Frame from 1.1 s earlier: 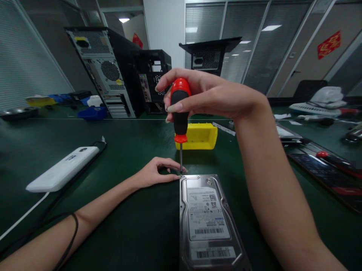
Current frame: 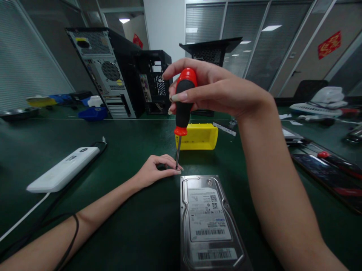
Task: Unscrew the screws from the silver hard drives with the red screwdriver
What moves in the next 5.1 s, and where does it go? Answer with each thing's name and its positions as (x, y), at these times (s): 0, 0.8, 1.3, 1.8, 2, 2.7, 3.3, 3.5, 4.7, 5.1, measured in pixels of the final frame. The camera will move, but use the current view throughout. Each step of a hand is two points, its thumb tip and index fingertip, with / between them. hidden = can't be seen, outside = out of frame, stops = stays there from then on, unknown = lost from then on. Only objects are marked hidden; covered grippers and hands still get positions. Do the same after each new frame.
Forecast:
red and black screwdriver: (183, 115) (181, 119) (181, 119) (182, 121) (182, 121) (178, 125) stops
left hand: (179, 174)/(178, 174) (182, 177)/(180, 177) (181, 176)/(180, 176) (179, 173)/(181, 172) (180, 175)/(183, 175) (180, 174)/(184, 175) (181, 176)/(185, 177) (180, 176)/(186, 177) (185, 174)/(185, 174) (184, 173)/(186, 173)
right hand: (181, 98)/(164, 79) (178, 106)/(162, 85) (177, 106)/(161, 85) (176, 109)/(162, 90) (176, 111)/(163, 91) (172, 116)/(157, 98) (170, 117)/(156, 100) (170, 121)/(159, 104) (166, 115)/(161, 111) (159, 118)/(168, 114)

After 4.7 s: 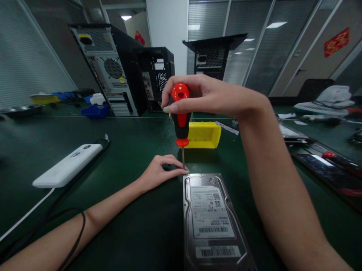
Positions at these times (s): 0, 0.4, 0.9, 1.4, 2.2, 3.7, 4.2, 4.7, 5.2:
right hand: (170, 112)/(165, 108) (164, 115)/(172, 112) (169, 114)/(160, 102) (162, 113)/(156, 97) (156, 114)/(159, 104) (175, 109)/(163, 90) (174, 108)/(165, 97) (175, 109)/(164, 89) (178, 103)/(159, 97)

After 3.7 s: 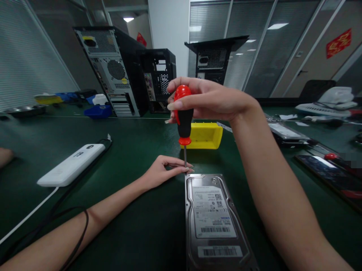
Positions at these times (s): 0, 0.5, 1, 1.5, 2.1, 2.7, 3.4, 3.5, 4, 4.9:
red and black screwdriver: (184, 125) (183, 126) (185, 126) (181, 128) (184, 125) (186, 127) (192, 126) (191, 127) (189, 128) (182, 129)
left hand: (188, 170)/(192, 166) (187, 171)/(190, 167) (186, 171)/(189, 167) (187, 172)/(190, 168) (186, 169)/(190, 168) (188, 172)/(191, 169) (189, 173)/(191, 171) (189, 174)/(192, 172) (185, 184)/(194, 169) (185, 184)/(194, 171)
right hand: (178, 110)/(167, 92) (179, 109)/(170, 99) (179, 110)/(169, 91) (182, 105)/(164, 99) (175, 105)/(164, 92) (170, 111)/(165, 101) (176, 109)/(171, 107) (175, 108)/(171, 107) (181, 122)/(176, 111) (164, 105)/(165, 114)

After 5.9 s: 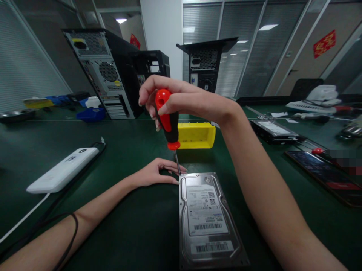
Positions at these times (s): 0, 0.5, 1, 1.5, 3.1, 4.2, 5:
red and black screwdriver: (170, 129) (169, 128) (198, 90) (268, 174) (262, 183) stops
left hand: (179, 184)/(188, 172) (179, 184)/(187, 171) (178, 184)/(187, 171) (181, 173)/(187, 172) (184, 172)/(189, 171) (178, 193)/(189, 165) (177, 205)/(190, 161)
right hand: (151, 109)/(145, 106) (153, 116)/(149, 109) (185, 48)/(184, 34) (235, 149)/(237, 149) unknown

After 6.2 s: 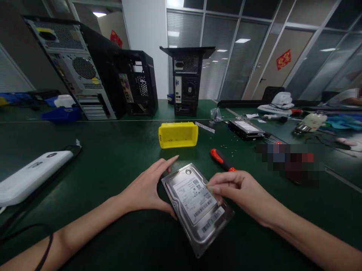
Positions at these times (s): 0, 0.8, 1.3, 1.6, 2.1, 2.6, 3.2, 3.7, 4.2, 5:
silver hard drive: (196, 203) (190, 188) (179, 186) (182, 194) (195, 207) (185, 201) (187, 202) (189, 205) stops
left hand: (176, 214)/(178, 158) (166, 208)/(178, 152) (154, 201)/(159, 145) (166, 224)/(167, 149) (160, 227)/(171, 153) (158, 222)/(166, 149) (156, 214)/(174, 166) (161, 207)/(175, 169) (163, 204)/(172, 185) (167, 191)/(175, 172)
right hand: (206, 191)/(204, 191) (220, 203)/(217, 203) (192, 164)/(190, 162) (185, 161)/(182, 162) (218, 179)/(212, 176) (203, 165)/(199, 163) (202, 167)/(198, 167) (206, 169)/(200, 170) (204, 171)/(198, 171) (207, 170)/(198, 168)

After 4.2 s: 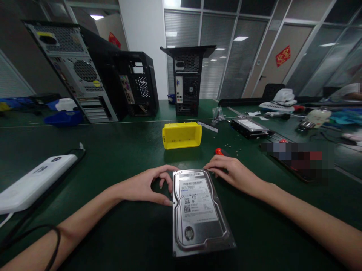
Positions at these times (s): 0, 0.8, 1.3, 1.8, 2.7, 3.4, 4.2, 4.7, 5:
red and black screwdriver: (218, 151) (218, 151) (218, 151) (235, 167) (250, 131) (250, 132) stops
silver hard drive: (198, 206) (198, 206) (198, 206) (198, 206) (208, 218) (213, 207) (204, 190) stops
left hand: (171, 205)/(178, 186) (175, 192)/(181, 173) (174, 191)/(180, 173) (175, 195)/(181, 174) (181, 198)/(186, 178) (205, 267)/(207, 176) (208, 157)/(207, 152) (207, 159)/(210, 157) (206, 159)/(210, 159)
right hand: (211, 170)/(204, 171) (213, 169)/(204, 168) (214, 169)/(204, 165) (227, 160)/(229, 159) (248, 131)/(244, 116) (246, 133)/(244, 122) (249, 128)/(254, 112) (252, 128)/(252, 117) (249, 128)/(253, 112)

